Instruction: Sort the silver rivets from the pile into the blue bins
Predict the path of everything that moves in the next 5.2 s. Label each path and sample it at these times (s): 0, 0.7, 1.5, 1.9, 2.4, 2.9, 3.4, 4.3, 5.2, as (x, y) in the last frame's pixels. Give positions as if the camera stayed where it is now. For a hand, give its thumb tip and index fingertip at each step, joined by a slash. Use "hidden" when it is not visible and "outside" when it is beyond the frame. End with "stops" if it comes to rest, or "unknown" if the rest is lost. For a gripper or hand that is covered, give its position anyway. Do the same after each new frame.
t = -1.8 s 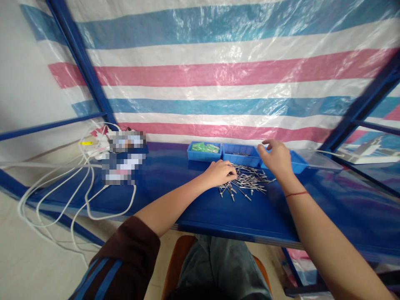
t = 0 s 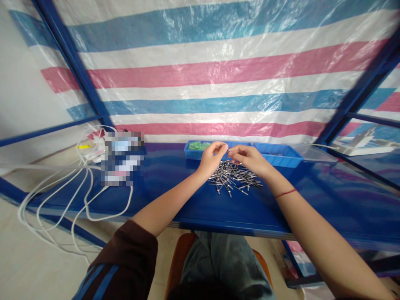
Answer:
silver rivet: hidden hidden (230, 154) (230, 153) (230, 152) (244, 144) hidden hidden hidden
left hand: (227, 146)/(227, 147) (236, 175)/(234, 170) (228, 155)/(229, 157) (230, 153)/(229, 153) (228, 149)/(228, 150) (229, 156)/(228, 154) (234, 175)/(232, 173) (229, 159)/(231, 162) (232, 152)/(232, 153)
right hand: (229, 154)/(228, 155) (272, 140)/(274, 140) (232, 155)/(231, 159) (229, 154)/(227, 159) (230, 154)/(228, 157) (245, 142)/(247, 150) (264, 140)/(266, 137) (234, 159)/(232, 163) (230, 159)/(230, 161)

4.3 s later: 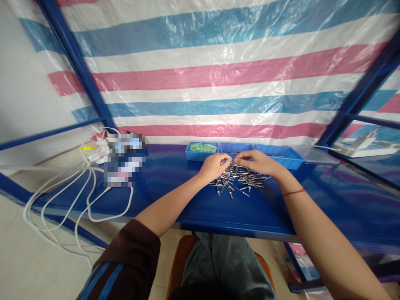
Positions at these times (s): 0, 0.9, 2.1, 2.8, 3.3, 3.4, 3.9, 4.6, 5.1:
left hand: (230, 160)/(232, 163) (233, 154)/(233, 154) (233, 170)/(232, 172) (234, 151)/(231, 152) (236, 154)/(238, 154) (235, 154)/(238, 155) (233, 155)/(228, 147) (235, 176)/(235, 174) (234, 174)/(234, 175)
right hand: (235, 161)/(233, 164) (231, 161)/(231, 162) (249, 152)/(249, 149) (232, 152)/(231, 154) (235, 148)/(236, 151) (233, 150)/(235, 151) (243, 147)/(245, 151) (256, 144)/(255, 147) (239, 158)/(241, 162)

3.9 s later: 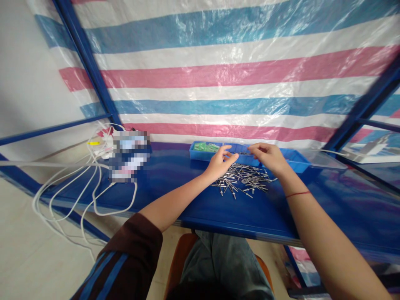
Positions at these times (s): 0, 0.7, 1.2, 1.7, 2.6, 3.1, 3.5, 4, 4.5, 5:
pile of silver rivets: (242, 179) (242, 179) (242, 179) (242, 179) (242, 179) (242, 179) (242, 179) (242, 178) (234, 177) (235, 174)
silver rivet: hidden hidden hidden (239, 165) (238, 154) (244, 151) hidden hidden hidden hidden
left hand: (237, 156)/(233, 148) (238, 177)/(239, 175) (238, 175)/(237, 176) (237, 167)/(239, 164) (236, 151)/(235, 152) (237, 159)/(237, 157) (238, 172)/(236, 169) (237, 200)/(230, 172) (236, 197)/(234, 174) (234, 173)/(235, 161)
right hand: (248, 148)/(249, 152) (261, 145)/(260, 149) (244, 159)/(245, 163) (237, 169)/(238, 172) (240, 155)/(239, 161) (248, 146)/(249, 153) (284, 148)/(285, 150) (258, 178)/(260, 170) (248, 197)/(246, 168) (237, 173)/(234, 174)

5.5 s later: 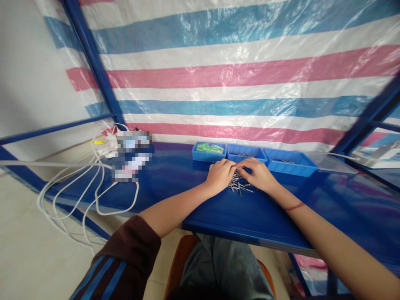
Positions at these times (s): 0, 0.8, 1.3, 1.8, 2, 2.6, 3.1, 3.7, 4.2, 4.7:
silver rivet: (236, 167) (241, 164) (240, 164) (271, 157) hidden hidden hidden hidden hidden hidden
silver rivet: hidden hidden hidden hidden hidden (243, 173) (242, 169) (245, 165) (243, 166) (284, 148)
left hand: (235, 168)/(235, 166) (240, 166)/(242, 167) (239, 164)/(238, 161) (242, 176)/(242, 173) (241, 177)/(242, 176) (240, 177)/(243, 173) (239, 169)/(240, 170) (240, 167)/(242, 169) (242, 167)/(240, 168) (242, 175)/(239, 171)
right hand: (238, 168)/(234, 169) (241, 165)/(242, 165) (243, 165)/(242, 170) (273, 149)/(269, 158) (247, 169)/(248, 172) (246, 174)/(243, 175) (242, 170)/(242, 169) (245, 165)/(246, 165) (243, 167)/(243, 166) (286, 148)/(283, 154)

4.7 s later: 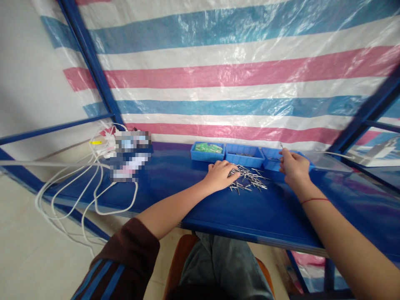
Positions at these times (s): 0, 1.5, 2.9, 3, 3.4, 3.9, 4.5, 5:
silver rivet: hidden (240, 164) (284, 150) (278, 149) (261, 153) hidden hidden hidden
left hand: (240, 174)/(238, 170) (242, 170)/(239, 160) (241, 180)/(239, 176) (239, 179)/(238, 177) (239, 179)/(238, 180) (239, 175)/(238, 176) (239, 167)/(239, 169) (242, 168)/(242, 166)
right hand: (283, 147)/(280, 153) (241, 165)/(240, 166) (290, 148)/(284, 150) (284, 147)/(279, 150) (261, 152)/(260, 158) (250, 160)/(250, 167) (239, 169)/(237, 167) (241, 167)/(243, 166)

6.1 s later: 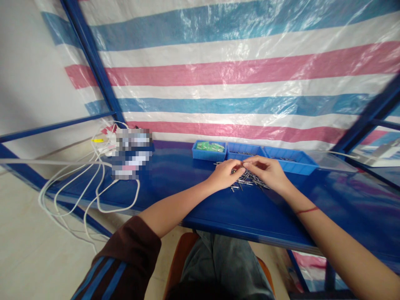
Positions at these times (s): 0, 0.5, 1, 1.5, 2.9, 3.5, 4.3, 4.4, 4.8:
left hand: (244, 169)/(244, 169) (244, 168)/(244, 168) (243, 167)/(244, 168) (243, 167)/(244, 169) (244, 182)/(243, 180) (242, 163)/(242, 164) (242, 164)/(241, 162) (242, 164)/(240, 159) (245, 181)/(244, 177)

